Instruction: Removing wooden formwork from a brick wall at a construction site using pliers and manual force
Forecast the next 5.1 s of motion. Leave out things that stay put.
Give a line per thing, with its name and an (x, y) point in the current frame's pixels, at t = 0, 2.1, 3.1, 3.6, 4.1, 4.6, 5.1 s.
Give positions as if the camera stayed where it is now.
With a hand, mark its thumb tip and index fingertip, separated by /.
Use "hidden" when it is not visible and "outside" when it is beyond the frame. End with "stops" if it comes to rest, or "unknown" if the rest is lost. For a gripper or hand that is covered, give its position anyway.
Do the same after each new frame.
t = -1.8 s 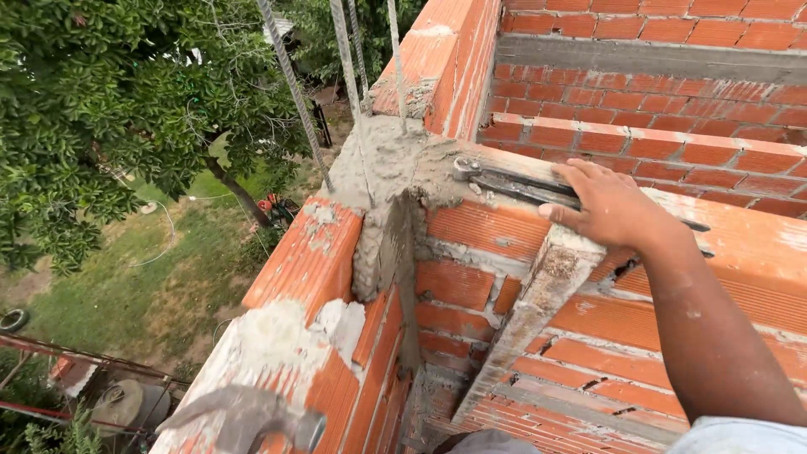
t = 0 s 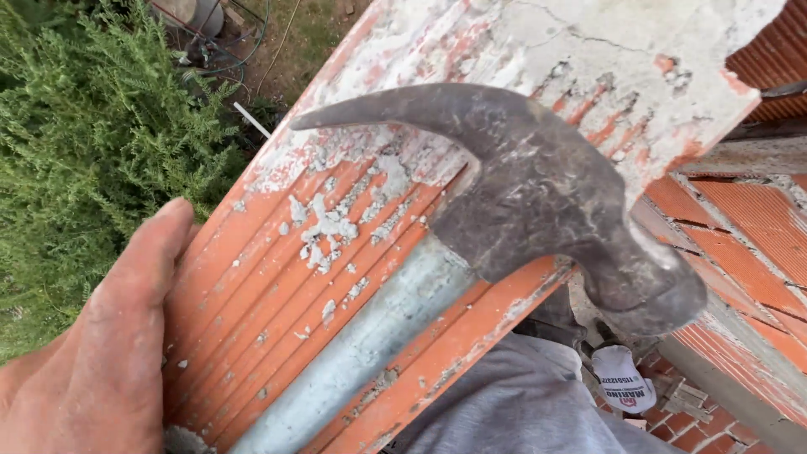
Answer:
claw hammer with metal handle: (454, 259) (454, 259) (454, 259) (401, 264) outside outside outside
left hand: (215, 339)/(198, 252) (249, 398)/(233, 285) outside/(263, 339) (176, 291)/(175, 286) outside outside outside

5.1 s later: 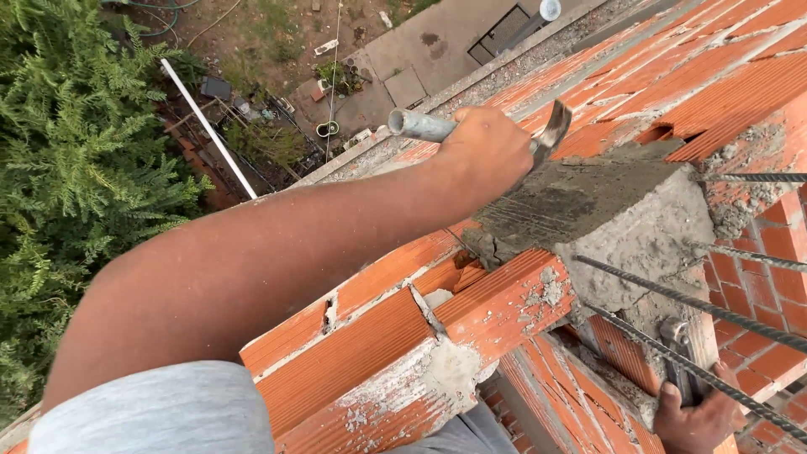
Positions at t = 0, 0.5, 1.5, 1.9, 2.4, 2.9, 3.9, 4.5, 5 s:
claw hammer with metal handle: (498, 141) (483, 155) (478, 147) (482, 139) (459, 187) (433, 169) (506, 103) (547, 140) (547, 165)
left hand: (481, 160)/(484, 167) (464, 170)/(466, 178) (464, 173)/(467, 163) (458, 176)/(460, 163) (438, 201)/(437, 194) (426, 187)/(426, 193) (487, 133)/(488, 127) (529, 160)/(522, 170) (522, 187)/(522, 193)

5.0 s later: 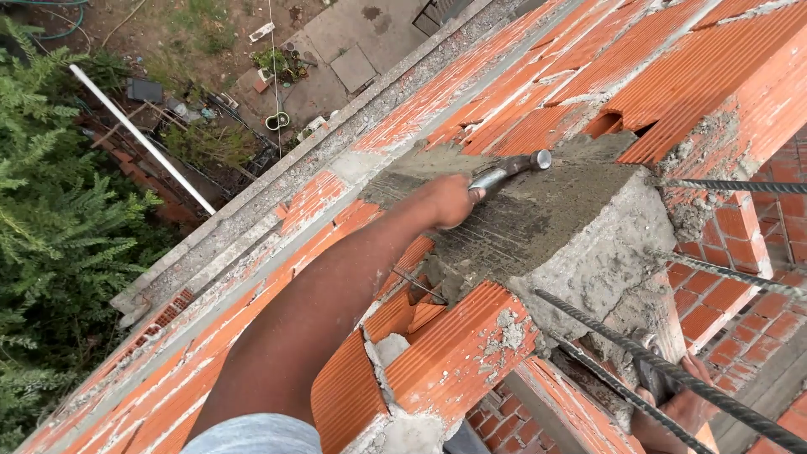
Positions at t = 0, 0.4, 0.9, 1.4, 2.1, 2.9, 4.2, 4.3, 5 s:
claw hammer with metal handle: (489, 178) (477, 174) (482, 173) (490, 168) (189, 376) outside outside outside outside
thin tie wire: (416, 284) (416, 284) (416, 284) (416, 284) (416, 284) hidden (430, 264) (442, 263) (436, 268)
left hand: (467, 202)/(468, 208) (454, 199)/(448, 210) (459, 192)/(456, 201) (466, 190)/(461, 197) (192, 410)/(174, 412) outside outside outside outside
right hand: (642, 388)/(679, 359) (632, 387)/(674, 359) (641, 392)/(680, 360) (645, 389)/(683, 361) (645, 385)/(685, 355) outside/(438, 445) (382, 241)/(381, 233) (388, 226)/(388, 219) (381, 236)/(390, 240)

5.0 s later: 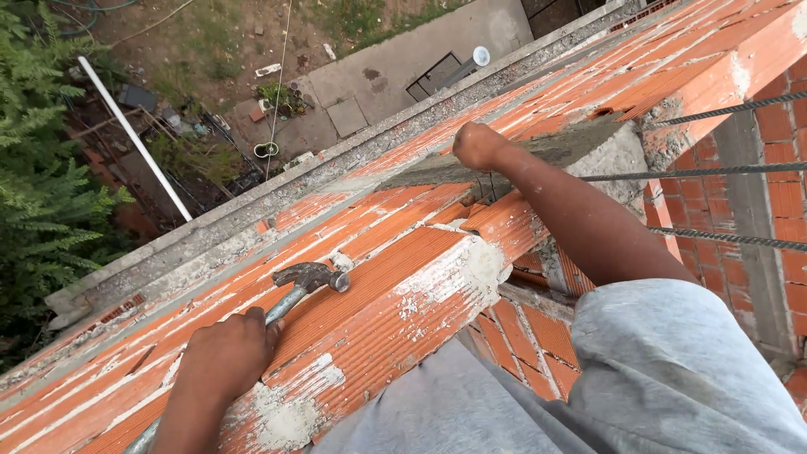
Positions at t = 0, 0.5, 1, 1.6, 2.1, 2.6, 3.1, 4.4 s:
claw hammer with metal handle: (285, 304) (291, 294) (283, 302) (286, 308) (296, 309) (252, 281) (523, 183) (631, 279)
thin tie wire: (490, 184) (510, 165) (492, 164) (403, 149) hidden hidden hidden hidden
left hand: (280, 324)/(256, 338) (283, 318)/(257, 326) (278, 322)/(255, 332) (281, 331)/(263, 343) (285, 334)/(275, 341) (250, 306)/(229, 318) (400, 278)/(397, 255) (299, 303)/(304, 257)
right hand: (458, 150)/(461, 158) (511, 127)/(499, 109) (450, 156)/(465, 162) (406, 156)/(421, 172) (401, 197)/(412, 191) (314, 111)/(305, 90) (516, 186)/(473, 171) (607, 278)/(634, 253)

